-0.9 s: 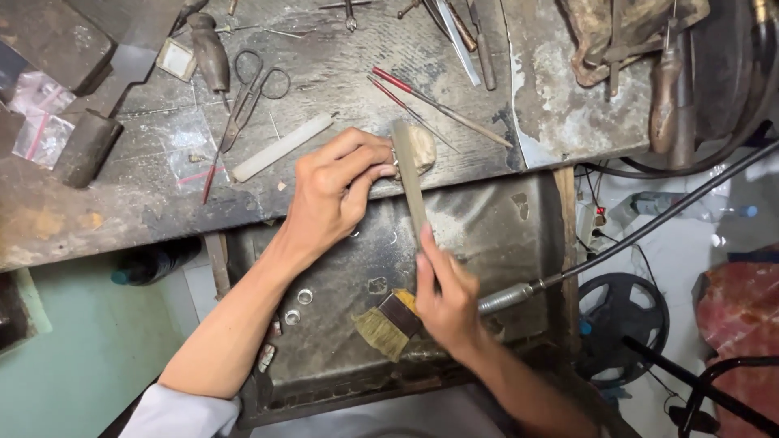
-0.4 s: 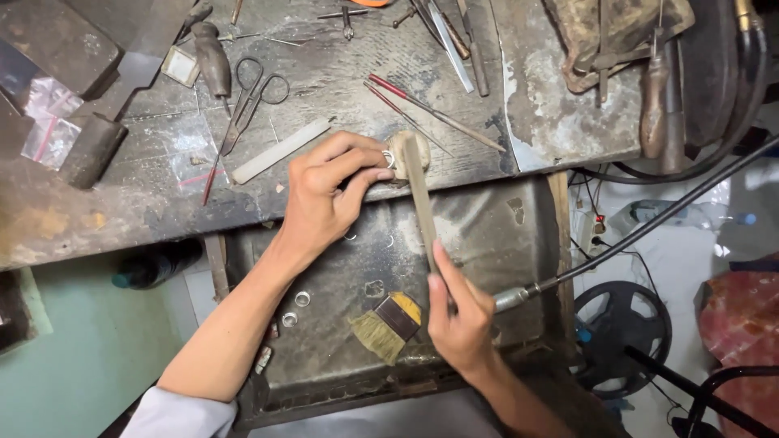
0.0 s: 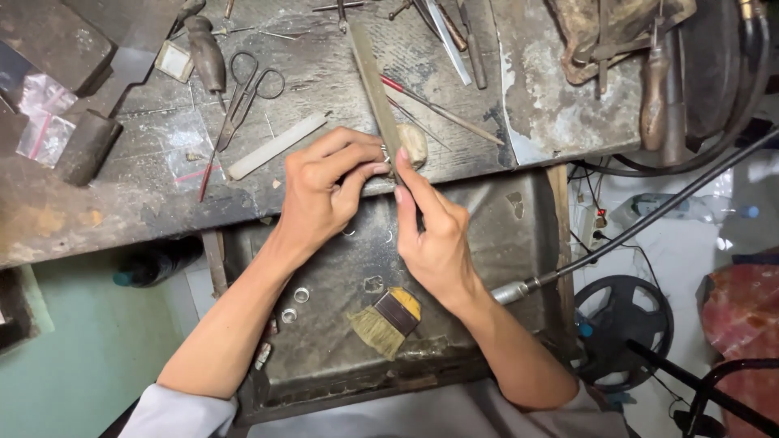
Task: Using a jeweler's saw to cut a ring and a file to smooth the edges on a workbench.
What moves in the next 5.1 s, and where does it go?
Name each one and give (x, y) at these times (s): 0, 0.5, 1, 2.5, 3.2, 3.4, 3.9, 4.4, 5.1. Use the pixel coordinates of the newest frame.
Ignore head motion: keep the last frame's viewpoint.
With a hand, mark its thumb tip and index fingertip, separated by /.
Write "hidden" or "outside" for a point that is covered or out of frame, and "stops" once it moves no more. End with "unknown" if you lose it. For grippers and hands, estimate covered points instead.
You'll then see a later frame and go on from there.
large flat metal file: (379, 103) (388, 124) (408, 198) (395, 126) (417, 203) (406, 175) (415, 215) (416, 220) (412, 202)
right hand: (400, 187)/(396, 155) (411, 207)/(403, 177) (418, 257)/(415, 230) (416, 216)/(411, 185) (427, 267)/(425, 241) (420, 238)/(413, 211) (423, 271)/(421, 247) (423, 278)/(421, 252) (421, 263)/(418, 240)

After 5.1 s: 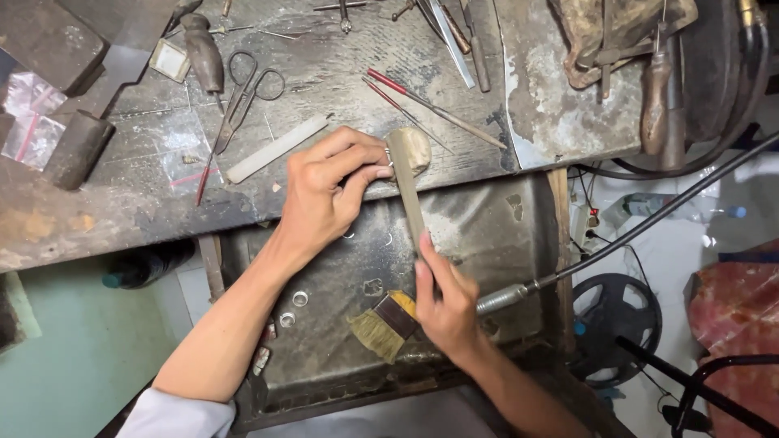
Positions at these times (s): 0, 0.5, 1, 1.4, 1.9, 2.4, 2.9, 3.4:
large flat metal file: (411, 204) (423, 211) (386, 116) (410, 193) (418, 222) (415, 206) (409, 151) (388, 113)
right hand: (419, 266)/(417, 244) (431, 278)/(429, 250) (408, 203)/(405, 169) (420, 252)/(415, 228) (424, 276)/(422, 250) (424, 269)/(423, 243) (424, 232)/(422, 205) (410, 202)/(413, 168)

